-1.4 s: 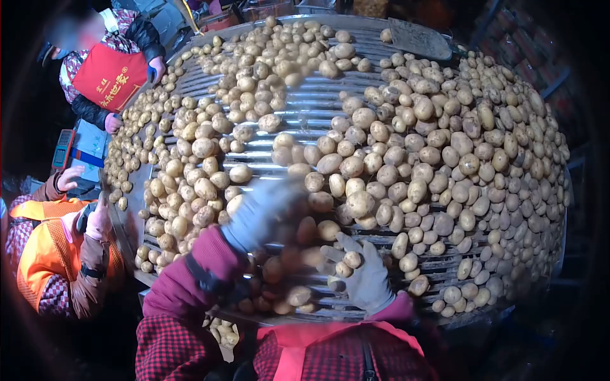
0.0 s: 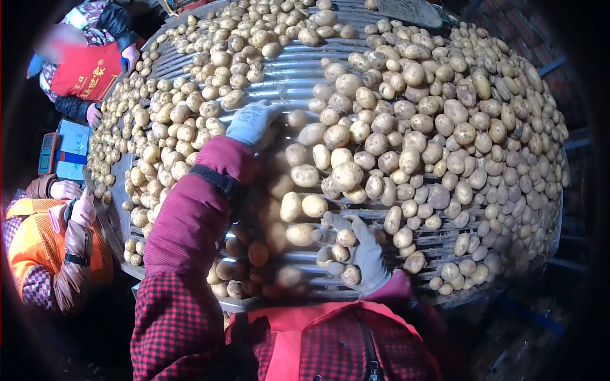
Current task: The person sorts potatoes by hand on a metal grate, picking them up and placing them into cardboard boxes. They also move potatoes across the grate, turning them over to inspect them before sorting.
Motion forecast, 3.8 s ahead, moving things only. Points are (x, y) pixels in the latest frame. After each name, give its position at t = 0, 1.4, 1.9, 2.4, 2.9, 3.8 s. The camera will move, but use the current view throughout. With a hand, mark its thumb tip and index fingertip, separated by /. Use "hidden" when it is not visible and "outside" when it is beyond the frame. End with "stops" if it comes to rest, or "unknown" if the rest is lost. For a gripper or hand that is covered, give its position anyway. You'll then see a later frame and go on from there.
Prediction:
handful of small potatoes: (340, 254) (397, 254) (388, 250) (383, 253) (379, 251) (397, 251)
left hand: (275, 125)/(280, 111) (226, 233)/(224, 220) (321, 241)/(325, 219) (347, 311)/(358, 295) (253, 274)/(245, 269) (324, 279)/(337, 255)
right hand: (358, 218)/(324, 218) (423, 227)/(398, 206) (407, 227)/(380, 208) (407, 229)/(376, 213) (402, 223)/(368, 212) (426, 227)/(399, 218)

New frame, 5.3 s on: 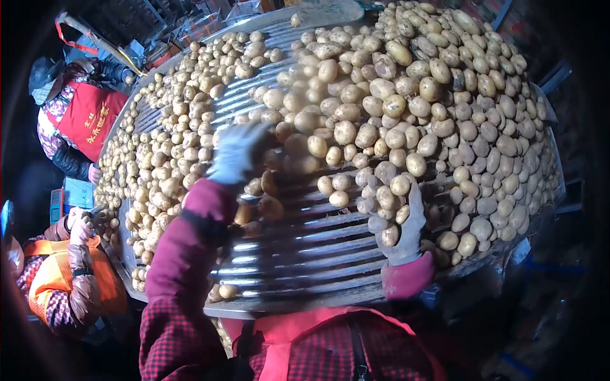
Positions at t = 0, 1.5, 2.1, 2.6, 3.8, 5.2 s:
handful of small potatoes: (389, 205) (368, 217) (263, 284) (244, 303) (340, 241) (348, 240)
blemished potato: hidden (177, 284) (208, 350) hidden hidden hidden
left hand: (261, 147)/(268, 122) (188, 291)/(166, 267) (208, 352)/(201, 343) (208, 376)/(198, 380) (270, 165)/(266, 140) (297, 294)/(303, 273)
right hand: (415, 181)/(386, 177) (378, 195)/(359, 186) (250, 263)/(235, 265) (228, 279)/(219, 283) (362, 205)/(330, 209) (369, 215)/(344, 214)

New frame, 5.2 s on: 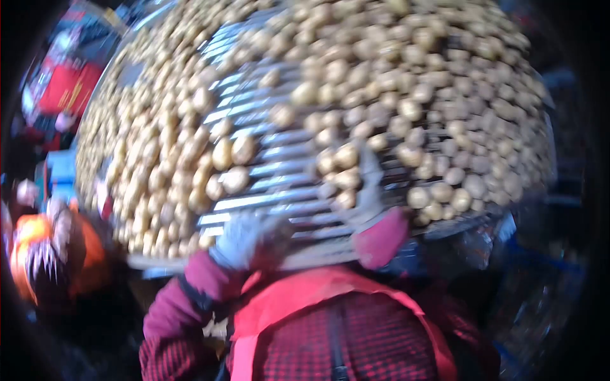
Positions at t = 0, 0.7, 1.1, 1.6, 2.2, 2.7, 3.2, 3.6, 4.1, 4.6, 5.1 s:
handful of small potatoes: (340, 173) (328, 183) (324, 192) (319, 206) (199, 275) (182, 320) (182, 327) (149, 346) hidden hidden hidden
left hand: (282, 238)/(289, 213) (319, 167)/(317, 132) (339, 194)/(321, 139) (255, 242)/(226, 217) (207, 318)/(198, 305) (219, 342)/(212, 336) (225, 350)/(219, 346) (227, 356)/(221, 352) (208, 349)/(202, 344) (194, 265)/(183, 249) (228, 232)/(217, 214)
right hand: (363, 146)/(336, 145) (359, 148)/(329, 143) (337, 157)/(303, 161) (333, 164)/(307, 184) (184, 250)/(176, 263) (161, 311)/(168, 315) (165, 317)/(170, 326) (133, 341)/(141, 345) (142, 308)/(148, 308) (256, 146)/(246, 129) (483, 119)/(498, 114)

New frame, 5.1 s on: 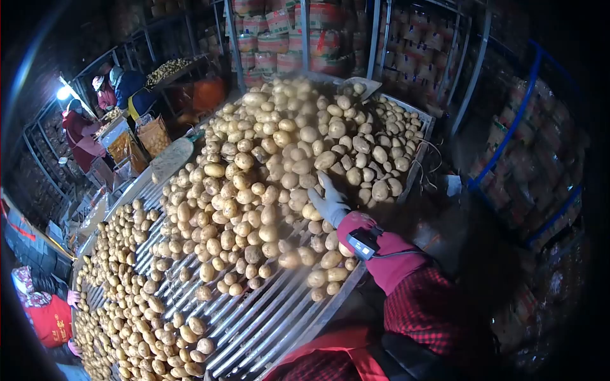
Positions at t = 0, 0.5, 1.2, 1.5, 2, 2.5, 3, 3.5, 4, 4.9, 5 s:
left hand: (221, 378)/(206, 370) (225, 377)/(212, 369) (226, 378)/(212, 370) (218, 363)/(206, 358) (221, 363)/(208, 359) (225, 376)/(211, 370) stops
right hand: (311, 190)/(319, 172) (295, 207)/(300, 189) (267, 199)/(271, 176) (249, 223)/(252, 202) (192, 308)/(182, 288) (200, 173)/(200, 161) (187, 193)/(185, 180) (164, 248)/(164, 232) (160, 306)/(148, 294) (173, 236)/(175, 235) (166, 248)/(168, 246)

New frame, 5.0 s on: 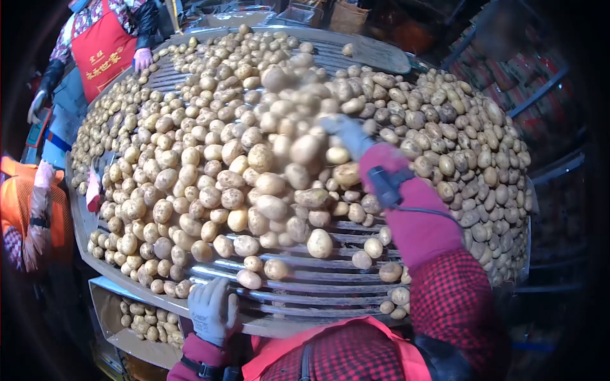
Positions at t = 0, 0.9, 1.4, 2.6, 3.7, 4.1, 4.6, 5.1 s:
large pale oval potato: hidden (465, 207) (370, 162) (360, 191) (370, 227) (364, 227) stops
large round brownish potato: hidden (222, 194) (222, 194) hidden (358, 258) (353, 260) stops
large round yellow potato: (274, 78) (274, 78) (274, 78) (274, 78) (274, 78) (274, 78) (296, 82) (320, 88)
left hand: (232, 299)/(224, 281) (232, 298)/(226, 281) (233, 298)/(226, 280) (240, 217)/(230, 179) (197, 224)/(197, 200) (230, 158)/(236, 133) (288, 87)/(292, 76) (309, 129)/(316, 111)
right hand: (320, 120)/(317, 119) (460, 204)/(462, 195) (362, 160)/(369, 152) (350, 210)/(349, 190) (394, 234)/(362, 214) (388, 230)/(355, 213) (389, 221)/(348, 210) (391, 225)/(346, 210)

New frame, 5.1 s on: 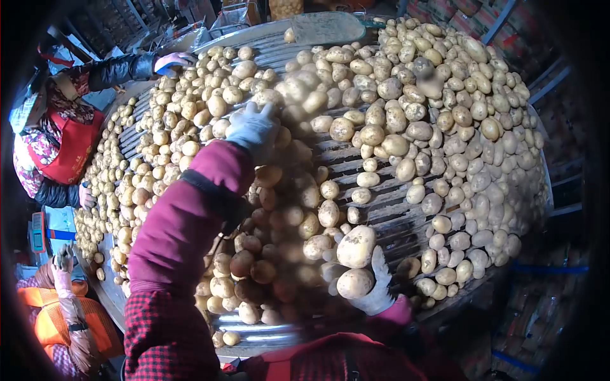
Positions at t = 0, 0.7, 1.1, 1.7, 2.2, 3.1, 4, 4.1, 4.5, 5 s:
large pale oval potato: (356, 246) (354, 248) (324, 296) (250, 373) outside outside hidden hidden hidden hidden
large round brownish potato: (356, 283) (353, 285) (329, 327) (281, 377) outside outside hidden hidden hidden hidden
large round yellow potato: (267, 101) (214, 222) (273, 325) outside outside outside hidden hidden hidden hidden
medium yellow potato: hidden hidden hidden hidden hidden hidden hidden hidden (227, 286) (212, 307)
left hand: (273, 152)/(272, 127) (194, 232)/(237, 200) (296, 340)/(271, 292) outside/(219, 376) outside outside (271, 333)/(247, 317) (270, 312)/(248, 290) (241, 293)/(208, 273) (227, 315)/(185, 287)
right hand: (388, 243)/(338, 233) (385, 254)/(341, 244) (347, 303)/(300, 289) (244, 373)/(224, 366) outside outside (319, 337)/(299, 313) (330, 324)/(310, 302) (321, 312)/(298, 308) (310, 322)/(290, 313)

